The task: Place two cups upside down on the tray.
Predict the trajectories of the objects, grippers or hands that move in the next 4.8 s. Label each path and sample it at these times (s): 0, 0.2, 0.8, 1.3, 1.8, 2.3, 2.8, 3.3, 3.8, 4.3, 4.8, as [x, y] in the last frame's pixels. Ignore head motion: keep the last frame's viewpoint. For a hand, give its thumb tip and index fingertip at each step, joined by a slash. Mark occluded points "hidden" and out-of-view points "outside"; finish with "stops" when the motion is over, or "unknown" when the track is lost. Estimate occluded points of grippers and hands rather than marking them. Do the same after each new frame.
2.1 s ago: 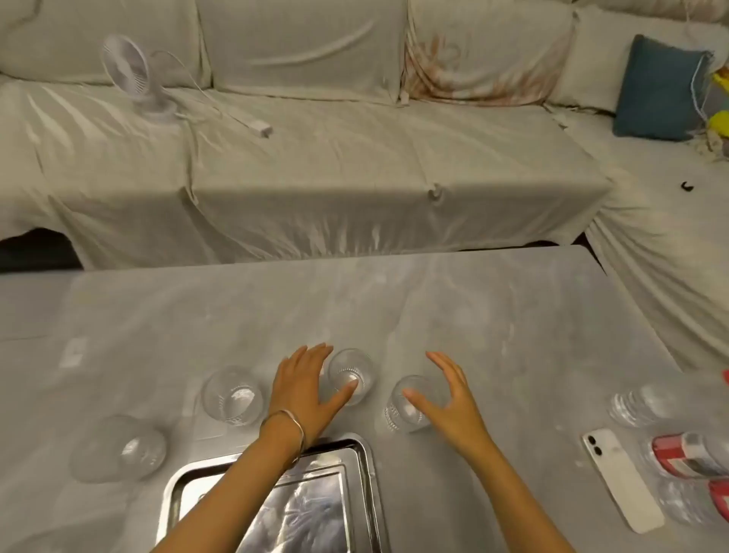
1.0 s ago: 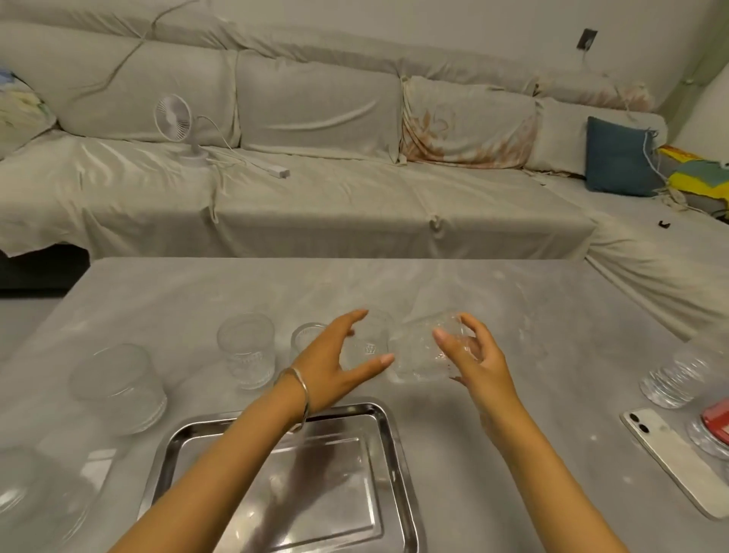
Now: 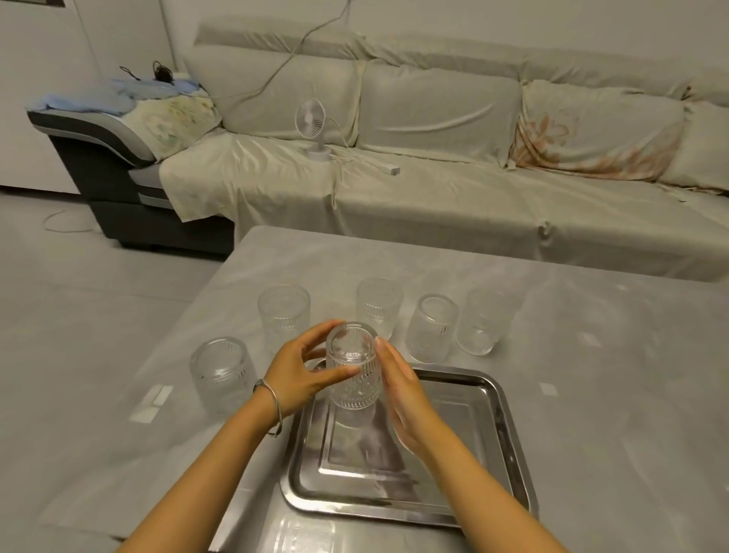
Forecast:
ribbed clear glass cup: [353, 365] [348, 371] [346, 378] [342, 381] [342, 381] [342, 381] [342, 381] [342, 381] [348, 380] [349, 378] [347, 388]
ribbed clear glass cup: [224, 376] [224, 376] [224, 376] [224, 376] [224, 376] [218, 364] [342, 322] [429, 361] [409, 386] [406, 384] [403, 389]
left hand: [357, 371]/[348, 321] [354, 377]/[346, 327] [352, 386]/[345, 336] [279, 338]/[279, 300] [220, 382]/[207, 340] [215, 364]/[212, 323] [341, 313]/[334, 266] [373, 364]/[353, 319] [369, 365]/[356, 331] [368, 359]/[356, 328] [291, 302]/[273, 272]
right hand: [370, 345]/[356, 335] [365, 353]/[352, 344] [363, 361]/[353, 351] [354, 321]/[352, 297] [239, 367]/[250, 343] [226, 382]/[238, 333] [328, 348]/[346, 278] [406, 383]/[438, 321] [386, 408]/[417, 352] [380, 401]/[416, 338] [333, 334]/[328, 326]

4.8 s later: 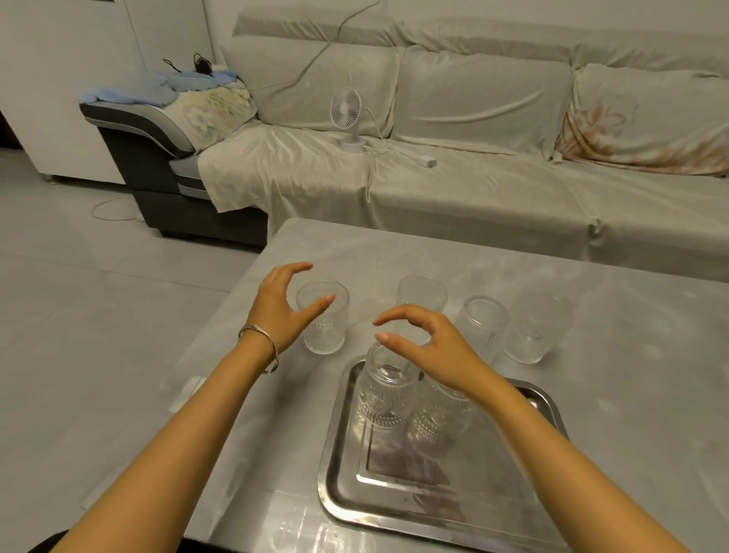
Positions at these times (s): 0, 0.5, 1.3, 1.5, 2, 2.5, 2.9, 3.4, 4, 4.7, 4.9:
ribbed clear glass cup: [322, 317] [323, 315] [493, 288] [555, 309] [546, 386] [518, 410] [515, 410] stops
ribbed clear glass cup: [421, 298] [421, 298] [421, 298] [421, 298] [421, 298] [421, 298] [421, 298] [421, 298] [419, 308] [460, 284] [432, 347]
left hand: [331, 300]/[313, 268] [346, 313]/[315, 276] [470, 281]/[431, 242] [509, 325]/[469, 279] [488, 395]/[460, 344] [490, 395]/[460, 344] [489, 394]/[459, 343] [444, 305]/[424, 278] [443, 308]/[415, 266] [432, 293]/[423, 246] [401, 348]/[414, 314]
right hand: [377, 336]/[371, 327] [370, 351]/[367, 345] [513, 299]/[503, 273] [578, 317]/[592, 279] [524, 396]/[552, 335] [494, 420]/[519, 354] [490, 416]/[516, 353] [500, 345]/[504, 316] [472, 320]/[478, 301] [499, 292]/[470, 274] [476, 360]/[463, 303]

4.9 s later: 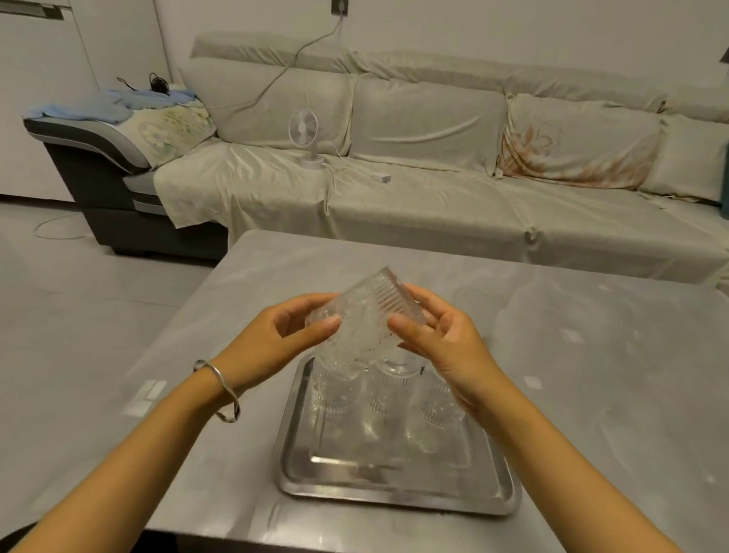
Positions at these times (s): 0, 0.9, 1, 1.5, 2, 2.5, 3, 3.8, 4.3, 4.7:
ribbed clear glass cup: [364, 323] [337, 427] stops
ribbed clear glass cup: [421, 319] [421, 319] [421, 319] [421, 319] [421, 319] [421, 319] [422, 319] [446, 330] [424, 410] [410, 422]
left hand: [335, 322]/[348, 295] [318, 407]/[328, 383] [317, 408]/[328, 386] [313, 408]/[323, 383] [343, 305]/[348, 289] [428, 299]/[413, 275] [436, 320]/[426, 289] [470, 304]/[455, 267] [377, 385]/[362, 331] [373, 383]/[338, 320]
right hand: [392, 324]/[390, 285] [329, 445]/[343, 375] [327, 447]/[342, 375] [329, 444]/[342, 375] [416, 346]/[416, 315] [442, 314]/[449, 288] [438, 324]/[446, 294] [435, 354]/[444, 295] [406, 444]/[429, 371] [390, 452]/[421, 383]

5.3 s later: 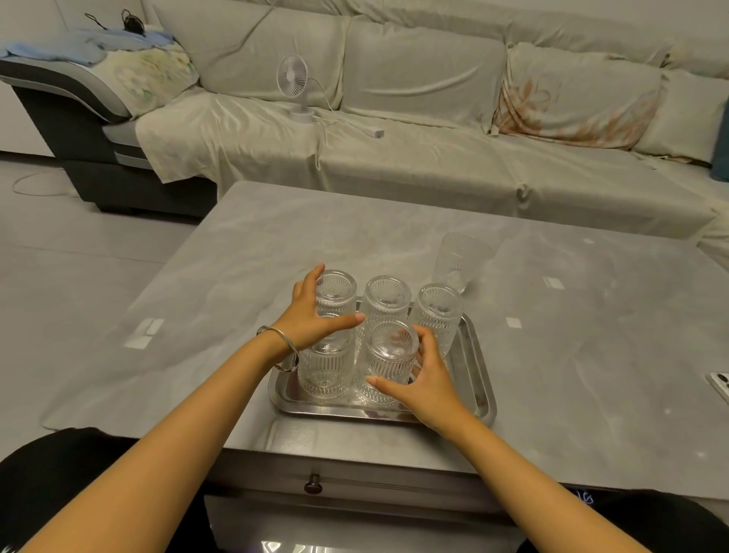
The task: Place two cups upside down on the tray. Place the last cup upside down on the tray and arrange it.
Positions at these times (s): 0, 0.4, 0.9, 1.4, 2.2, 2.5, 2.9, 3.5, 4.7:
ribbed clear glass cup: [458, 263] [458, 263] [458, 263] [460, 262] [524, 223] [523, 275] [484, 344] [448, 370] [447, 369]
left hand: [361, 316]/[324, 262] [360, 302]/[326, 252] [441, 252]/[420, 209] [479, 264]/[457, 228] [497, 235]/[481, 202] [455, 296]/[442, 258] [416, 353]/[406, 292] [414, 353]/[404, 294] [339, 396]/[313, 299]
right hand: [367, 382]/[395, 330] [382, 354]/[406, 303] [488, 246]/[490, 240] [497, 260]/[476, 262] [550, 231]/[531, 212] [547, 282]/[550, 228] [482, 355]/[486, 290] [431, 380]/[438, 318] [426, 409]/[463, 309]

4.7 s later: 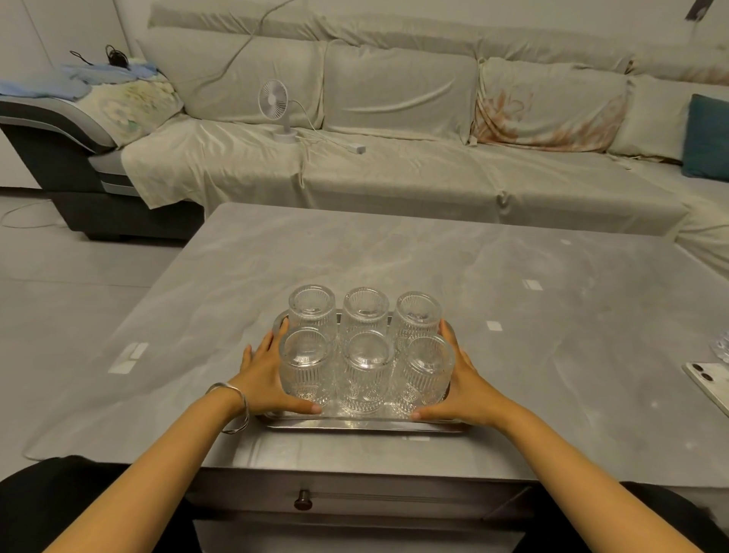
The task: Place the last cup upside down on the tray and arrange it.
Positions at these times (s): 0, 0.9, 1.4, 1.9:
left hand: [321, 408]/[294, 315] [328, 398]/[297, 310] [401, 358]/[384, 282] [396, 357]/[378, 290]
right hand: [407, 416]/[440, 315] [410, 411]/[442, 310] [418, 406]/[425, 301] [418, 400]/[420, 302]

